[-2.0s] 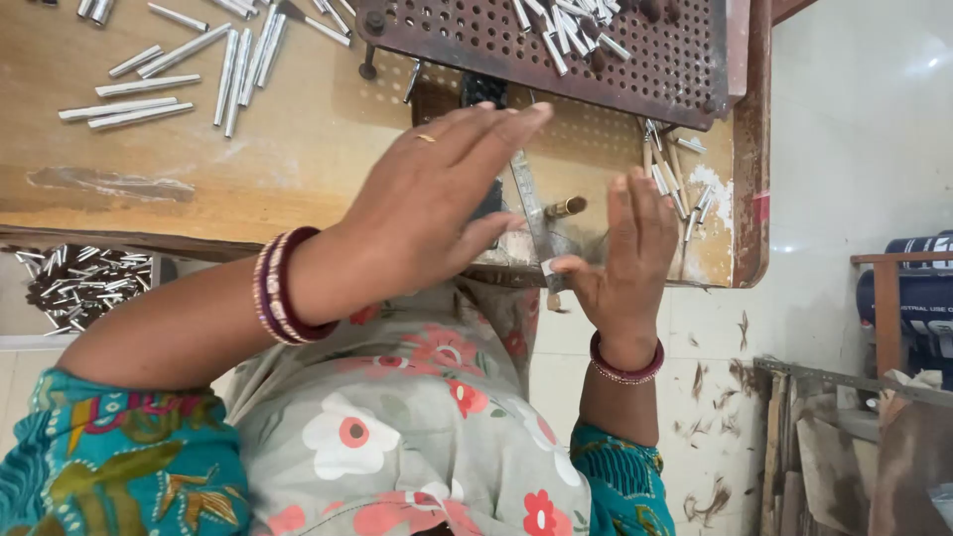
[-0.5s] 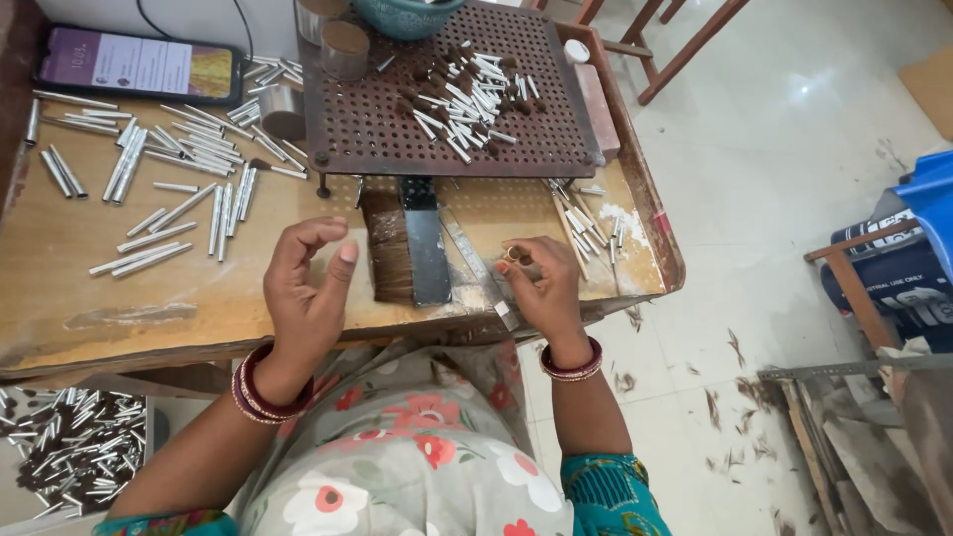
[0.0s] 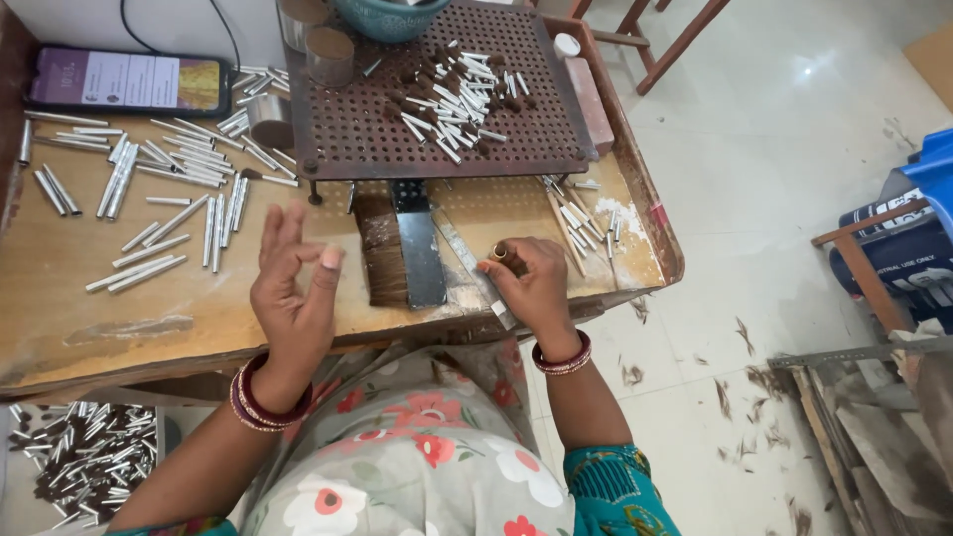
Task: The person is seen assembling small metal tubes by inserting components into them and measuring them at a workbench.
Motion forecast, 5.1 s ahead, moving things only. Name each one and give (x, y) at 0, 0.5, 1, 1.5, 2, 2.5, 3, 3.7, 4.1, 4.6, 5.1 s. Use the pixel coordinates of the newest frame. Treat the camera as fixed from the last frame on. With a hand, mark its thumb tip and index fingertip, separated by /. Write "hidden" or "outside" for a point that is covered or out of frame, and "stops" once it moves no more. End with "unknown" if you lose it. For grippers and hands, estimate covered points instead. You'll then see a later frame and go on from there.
brass tube mould: (500, 252) (505, 256) (506, 250) (504, 250) (492, 256) (477, 254) stops
tuft of brown bristles: hidden hidden hidden hidden hidden (499, 289) (482, 289) hidden hidden (479, 309) (474, 314)
left hand: (337, 256)/(333, 253) (338, 258)/(322, 246) (340, 259)/(324, 245) (345, 260)/(328, 247) (350, 268)/(332, 252) (466, 292)/(468, 293) (461, 298)/(462, 306) (194, 171)/(199, 171) (201, 194)/(197, 185) (430, 319)/(431, 300) (434, 324)/(434, 302)
right hand: (481, 270)/(498, 256) (484, 261)/(504, 252) (485, 257)/(504, 249) (484, 260)/(503, 245) (494, 248)/(502, 251) (517, 289)/(512, 289) (476, 316)/(484, 294) (522, 287)/(536, 281) (512, 285)/(522, 278) (488, 308)/(484, 300) (476, 314)/(483, 304)

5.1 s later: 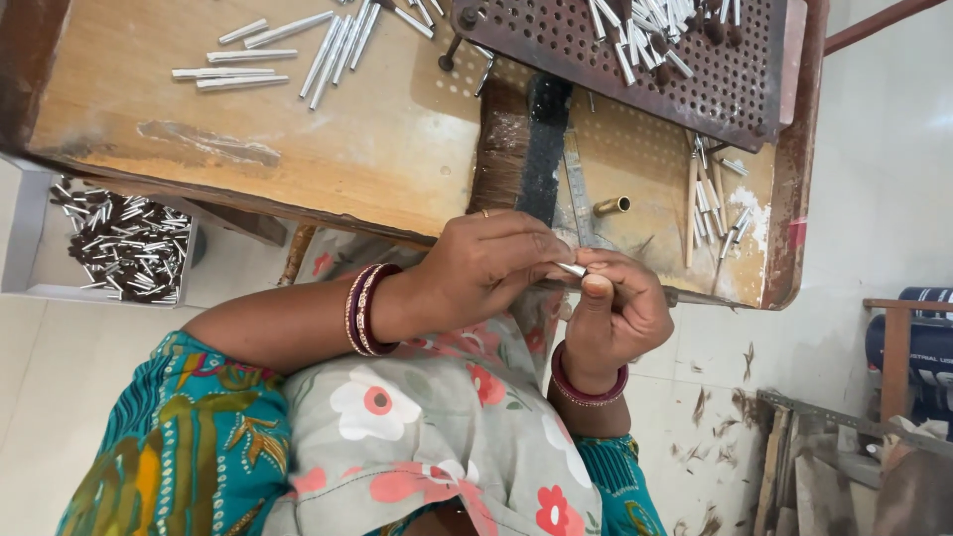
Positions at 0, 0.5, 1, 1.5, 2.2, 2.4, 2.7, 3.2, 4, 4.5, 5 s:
wooden stick with metal tip: (689, 211) (689, 211) (689, 211) (689, 211) (683, 217) (562, 276) (552, 291) (542, 298) (534, 303) (564, 267) (549, 254)
silver metal ferrule tube: (570, 270) (561, 268) (563, 273) (542, 233) (541, 200) (557, 244) (543, 248) (554, 274) (542, 270) (505, 171) (503, 182)
left hand: (550, 272)/(565, 252) (538, 266)/(550, 256) (553, 282)/(557, 264) (542, 247)/(551, 241) (532, 221)/(539, 208) (552, 285)/(558, 275) (538, 271)/(542, 261) (544, 291)/(548, 283) (530, 284)/(542, 275) (500, 185)/(510, 183) (508, 201)/(508, 202)
right hand: (602, 282)/(604, 269) (561, 336)/(598, 236) (560, 359)/(630, 251) (595, 254)/(608, 242) (679, 247)/(683, 252) (577, 293)/(561, 282) (568, 320)/(550, 291) (541, 314)/(546, 303) (550, 310)/(530, 298) (567, 287)/(577, 272) (558, 277)/(567, 263)

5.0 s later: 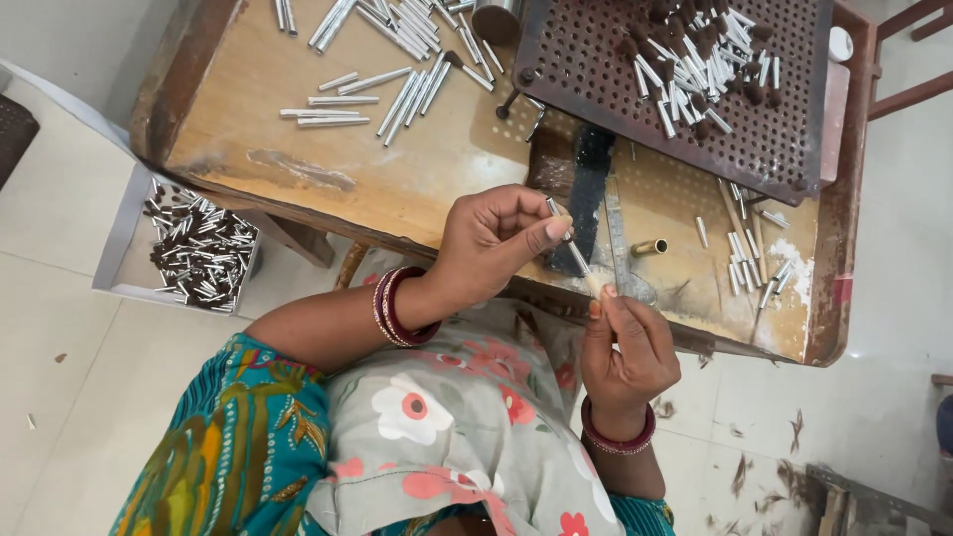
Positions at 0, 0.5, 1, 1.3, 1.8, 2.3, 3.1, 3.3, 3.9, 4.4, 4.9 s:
wooden stick with metal tip: (591, 280) (649, 270) (693, 215) stops
silver metal ferrule tube: (554, 210) (558, 216) (598, 298) (594, 311) (588, 310) (607, 307) (630, 349) (640, 336) hidden hidden hidden
tuft of brown bristles: hidden hidden hidden hidden hidden (616, 286) (626, 328) (631, 317) hidden hidden hidden
left hand: (557, 227)/(556, 229) (566, 236)/(565, 242) (593, 306)/(599, 285) (587, 287)/(585, 286) (582, 275)/(576, 286) (605, 317)/(597, 312) (567, 358)/(576, 334) (568, 367)/(569, 338) (515, 177)/(502, 155) (512, 176)/(501, 152) (531, 251)/(565, 178)
right hand: (599, 302)/(609, 288) (656, 288)/(667, 285) (594, 318)/(602, 304) (585, 322)/(595, 310) (582, 327)/(590, 316) (564, 369)/(584, 340) (637, 358)/(636, 352) (649, 343)/(652, 338) (797, 292)/(807, 283) (683, 230)/(686, 239) (573, 229)/(579, 226)

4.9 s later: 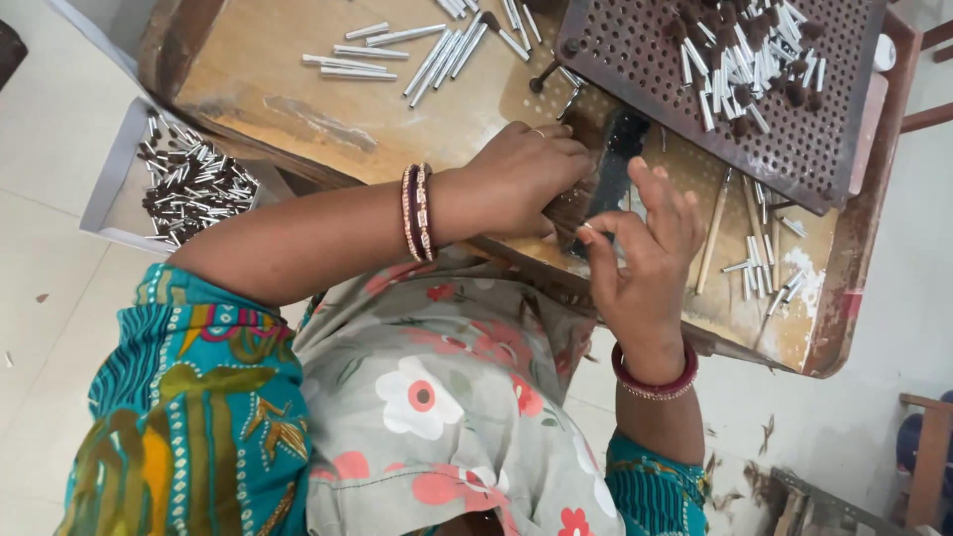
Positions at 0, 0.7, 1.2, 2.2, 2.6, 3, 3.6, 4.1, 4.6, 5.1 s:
brass tube mould: (676, 254) (676, 254) (676, 254) (676, 254) (676, 254) (676, 254) (676, 254) (676, 254) (704, 269) (702, 265)
tuft of brown bristles: hidden hidden (560, 232) (614, 296) (636, 300) (697, 259) (693, 255) (690, 253) hidden hidden
left hand: (537, 247)/(582, 173) (539, 190)/(528, 131) (551, 245)/(552, 231) (600, 287)/(589, 286) (631, 303)/(618, 303) (674, 258)/(699, 198) (651, 260)/(716, 224) (656, 229)/(684, 172) (592, 188)/(576, 187) (578, 181)/(558, 193)
right hand: (588, 232)/(594, 229) (565, 243)/(569, 239) (571, 232)/(579, 235) (643, 306)/(647, 298) (623, 317)/(634, 295) (714, 263)/(707, 263) (678, 260)/(690, 251) (653, 271)/(719, 237) (667, 263)/(691, 257) (663, 263)/(692, 258)

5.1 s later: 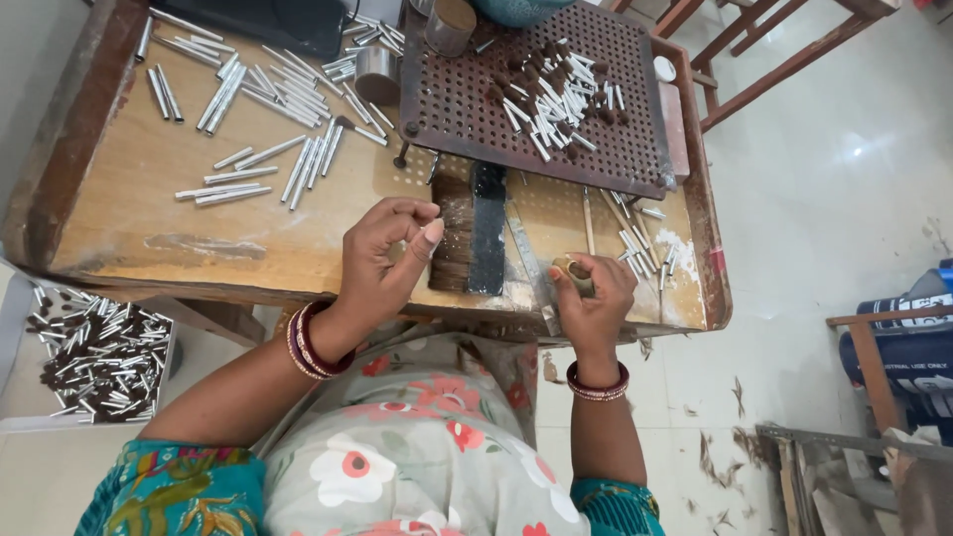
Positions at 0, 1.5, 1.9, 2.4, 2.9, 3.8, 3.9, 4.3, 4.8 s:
brass tube mould: (566, 266) (568, 272) (557, 272) (543, 270) stops
tuft of brown bristles: hidden hidden hidden (575, 291) (555, 303) hidden hidden hidden (525, 308)
left hand: (435, 231)/(426, 245) (406, 240)/(408, 256) (443, 266)/(434, 251) (534, 282)/(536, 250) (544, 295)/(533, 300) (271, 87)/(271, 92) (269, 98)/(272, 94) (296, 90)/(276, 80) (487, 307)/(495, 295)
right hand: (547, 276)/(569, 264) (538, 278)/(559, 275) (557, 268)/(571, 267) (604, 296)/(593, 294) (555, 318)/(558, 295) (599, 305)/(602, 301) (600, 302)/(601, 298) (584, 296)/(587, 291) (545, 310)/(535, 299)

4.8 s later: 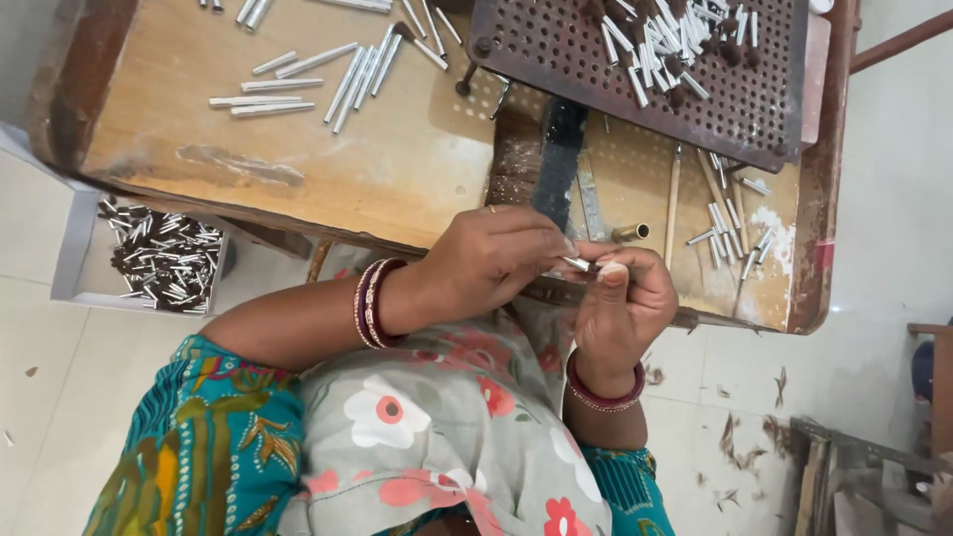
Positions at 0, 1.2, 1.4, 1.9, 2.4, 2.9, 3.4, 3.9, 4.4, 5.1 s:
wooden stick with metal tip: (672, 208) (672, 208) (672, 208) (672, 208) (677, 195) (577, 268) (579, 275) (670, 221) stops
silver metal ferrule tube: (576, 264) (566, 266) (571, 271) (568, 272) (537, 204) (526, 185) (538, 208) (578, 280) (571, 299) (577, 280)
left hand: (551, 260)/(564, 249) (552, 270)/(559, 255) (560, 279)/(562, 262) (565, 284)/(575, 267) (537, 224)/(540, 215) (527, 204)/(539, 195) (540, 224)/(531, 235) (577, 303)/(566, 284) (565, 267)/(566, 273) (573, 293)/(571, 288)
right hand: (618, 275)/(606, 258) (597, 282)/(610, 262) (583, 340)/(621, 248) (582, 302)/(593, 281) (682, 225)/(691, 227) (594, 296)/(606, 288) (595, 289)/(606, 283) (571, 309)/(583, 286) (568, 316)/(582, 299) (555, 318)/(570, 313)

